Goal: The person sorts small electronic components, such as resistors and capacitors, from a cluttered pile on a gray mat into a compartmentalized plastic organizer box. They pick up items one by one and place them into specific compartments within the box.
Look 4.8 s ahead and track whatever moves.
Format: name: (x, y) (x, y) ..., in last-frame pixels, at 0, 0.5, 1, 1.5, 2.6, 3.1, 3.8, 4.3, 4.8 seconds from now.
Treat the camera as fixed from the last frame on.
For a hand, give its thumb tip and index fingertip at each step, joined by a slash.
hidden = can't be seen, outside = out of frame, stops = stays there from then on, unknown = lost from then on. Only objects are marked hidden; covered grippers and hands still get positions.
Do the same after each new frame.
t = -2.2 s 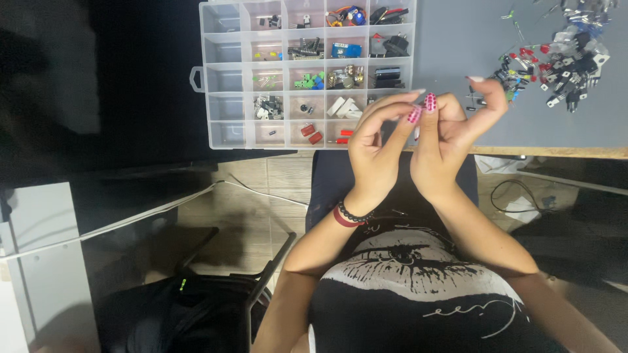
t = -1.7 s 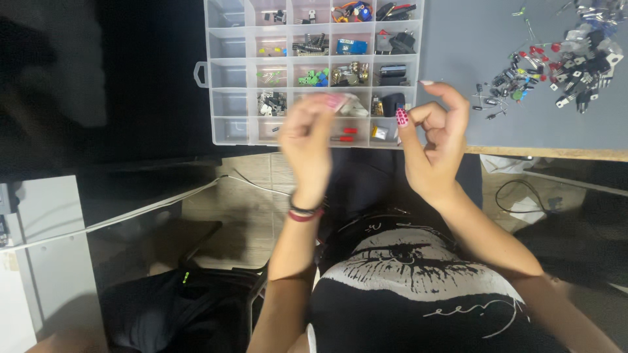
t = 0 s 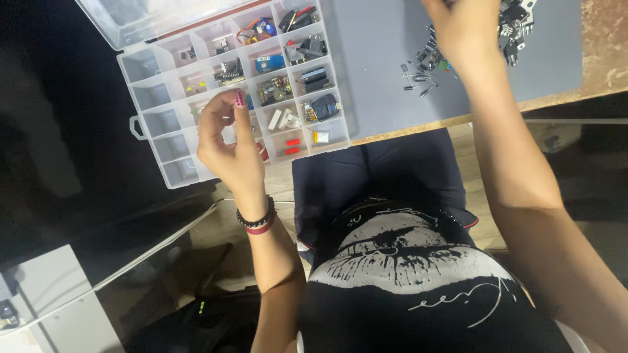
small green LED: hidden hidden hidden hidden hidden (380, 72) (371, 75) (364, 77) (374, 98)
left hand: (236, 103)/(236, 98) (222, 112)/(223, 107) (240, 111)/(242, 103) (363, 73)/(363, 64) (371, 81)/(369, 93) (371, 81)/(373, 100) (369, 84)/(370, 91) (356, 96)/(359, 78) (366, 103)/(371, 96)

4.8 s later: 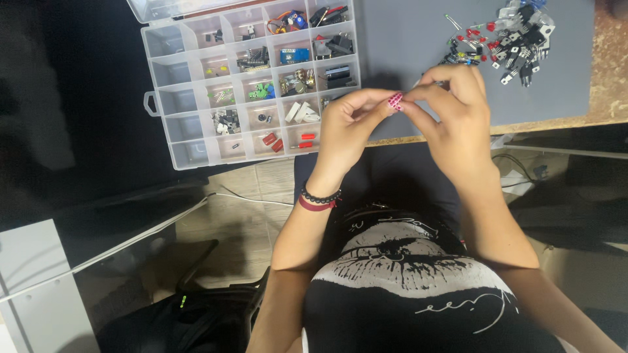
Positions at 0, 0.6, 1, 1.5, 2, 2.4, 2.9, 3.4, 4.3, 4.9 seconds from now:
small green LED: (403, 99) (402, 123) (405, 117) (407, 131) (401, 127) (396, 123) (389, 119) (389, 116) hidden hidden
left hand: (395, 102)/(400, 97) (394, 118)/(399, 115) (403, 121)/(405, 113) (398, 137)/(399, 126) (401, 134)/(401, 121) (400, 128)/(391, 118) (375, 110)/(393, 107) (388, 120)/(389, 107) (212, 98)/(208, 91) (241, 106)/(240, 103)
right hand: (401, 98)/(407, 97) (394, 132)/(393, 107) (391, 124)/(398, 110) (389, 134)/(395, 121) (391, 127)/(395, 117) (389, 124)/(391, 117) (390, 116)/(395, 101) (379, 119)/(385, 106) (394, 89)/(394, 98) (462, 24)/(469, 22)

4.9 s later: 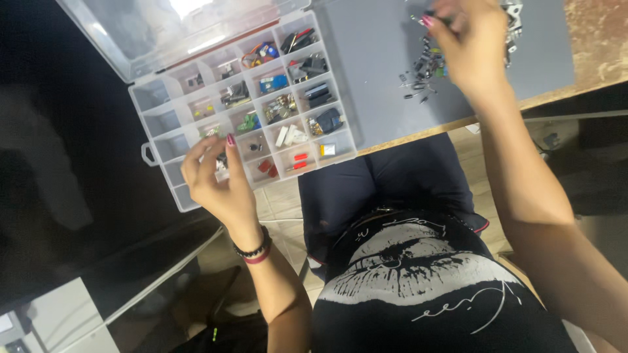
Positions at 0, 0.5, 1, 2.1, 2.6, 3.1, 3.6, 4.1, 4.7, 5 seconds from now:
small green LED: (413, 18) (413, 17) (412, 17) (367, 79) (367, 79) (374, 99) (375, 114) (374, 108) (374, 101) (370, 106)
left hand: (228, 143)/(227, 140) (237, 149)/(235, 146) (268, 139)/(270, 128) (367, 95)/(367, 84) (365, 90)/(364, 89) (371, 109)/(370, 107) (376, 120)/(378, 115) (380, 110)/(379, 104) (376, 114)/(372, 104) (368, 114)/(368, 109)
right hand: (426, 21)/(433, 19) (411, 2)/(412, 4) (424, 3)/(420, 16) (374, 80)/(357, 95) (379, 84)/(358, 96) (386, 103)/(368, 105) (383, 115)/(367, 125) (383, 100)/(373, 112) (383, 100)/(373, 114) (380, 106)/(359, 117)

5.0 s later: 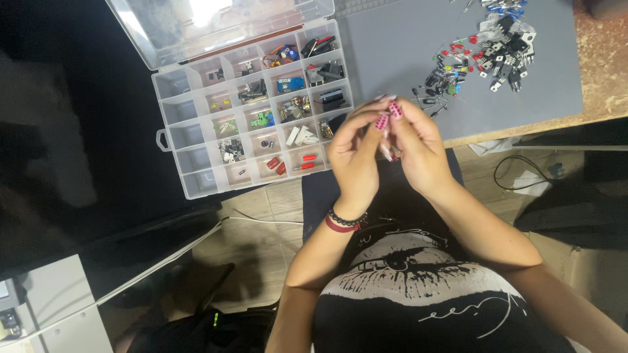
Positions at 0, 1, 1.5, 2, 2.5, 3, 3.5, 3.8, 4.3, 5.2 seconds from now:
small green LED: (387, 113) (380, 139) (377, 145) (375, 151) (368, 152) (367, 149) (366, 148) (363, 147) (360, 145) (356, 143)
left hand: (384, 120)/(384, 115) (378, 144)/(367, 98) (379, 146)/(368, 108) (377, 149)/(370, 111) (373, 146)/(367, 109) (371, 145)/(364, 107) (369, 144)/(358, 104) (369, 141)/(349, 96) (366, 137)/(357, 97) (355, 141)/(343, 109)
right hand: (396, 114)/(374, 123) (375, 144)/(378, 117) (373, 146)/(371, 129) (373, 148)/(374, 124) (363, 147)/(361, 124) (361, 147)/(359, 125) (363, 144)/(360, 122) (362, 141)/(359, 116) (360, 140)/(363, 110) (349, 141)/(350, 120)

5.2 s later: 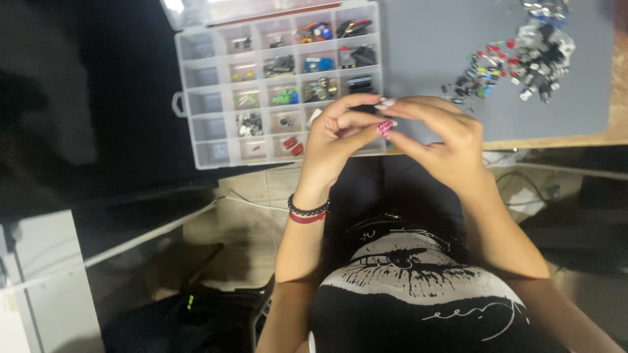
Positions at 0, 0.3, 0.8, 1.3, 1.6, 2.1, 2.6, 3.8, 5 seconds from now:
small green LED: (387, 131) (290, 101) (243, 93) hidden hidden hidden hidden hidden hidden
green LED with long leads: (415, 102) (415, 102) (415, 102) (415, 102) (415, 102) (416, 105) (426, 83) (436, 90) (431, 88)
left hand: (385, 129)/(377, 95) (281, 107)/(281, 102) (235, 95)/(236, 92) (286, 105)/(288, 104) (311, 115)/(314, 106) (323, 116)/(324, 110) (360, 109)/(363, 95) (426, 99)/(433, 112) (420, 98)/(426, 107)
right hand: (381, 128)/(387, 106) (395, 114)/(400, 103) (434, 98)/(438, 88) (421, 113)/(430, 97) (415, 116)/(423, 100) (417, 110)/(419, 104) (429, 89)/(434, 83) (440, 88)/(440, 113) (437, 88)/(436, 115)

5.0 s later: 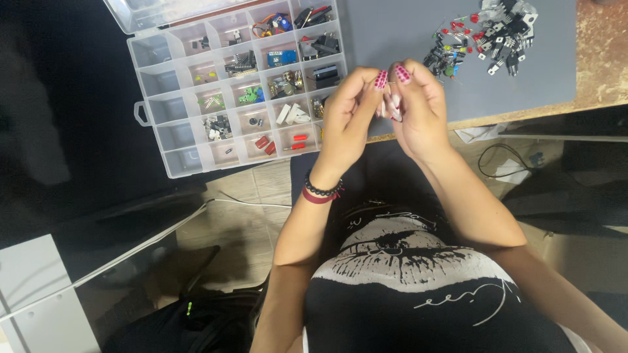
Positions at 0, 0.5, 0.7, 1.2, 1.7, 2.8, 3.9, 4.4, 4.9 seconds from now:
green LED with long leads: (390, 73) (392, 76) (399, 74) (396, 88) (393, 90) (404, 93) (361, 96) (357, 107) (370, 102)
left hand: (379, 84)/(387, 93) (364, 87)/(369, 66) (380, 90)/(395, 74) (382, 92)/(394, 88) (386, 94)/(393, 84) (382, 100)/(399, 93) (368, 112)/(370, 80) (362, 122)/(355, 92) (361, 110)/(365, 115)
right hand: (397, 71)/(400, 100) (408, 72)/(400, 98) (400, 74)/(404, 98) (386, 87)/(398, 107) (387, 87)/(404, 108) (385, 91)/(406, 114) (365, 99)/(363, 109) (371, 101)/(367, 116) (381, 92)/(372, 118)

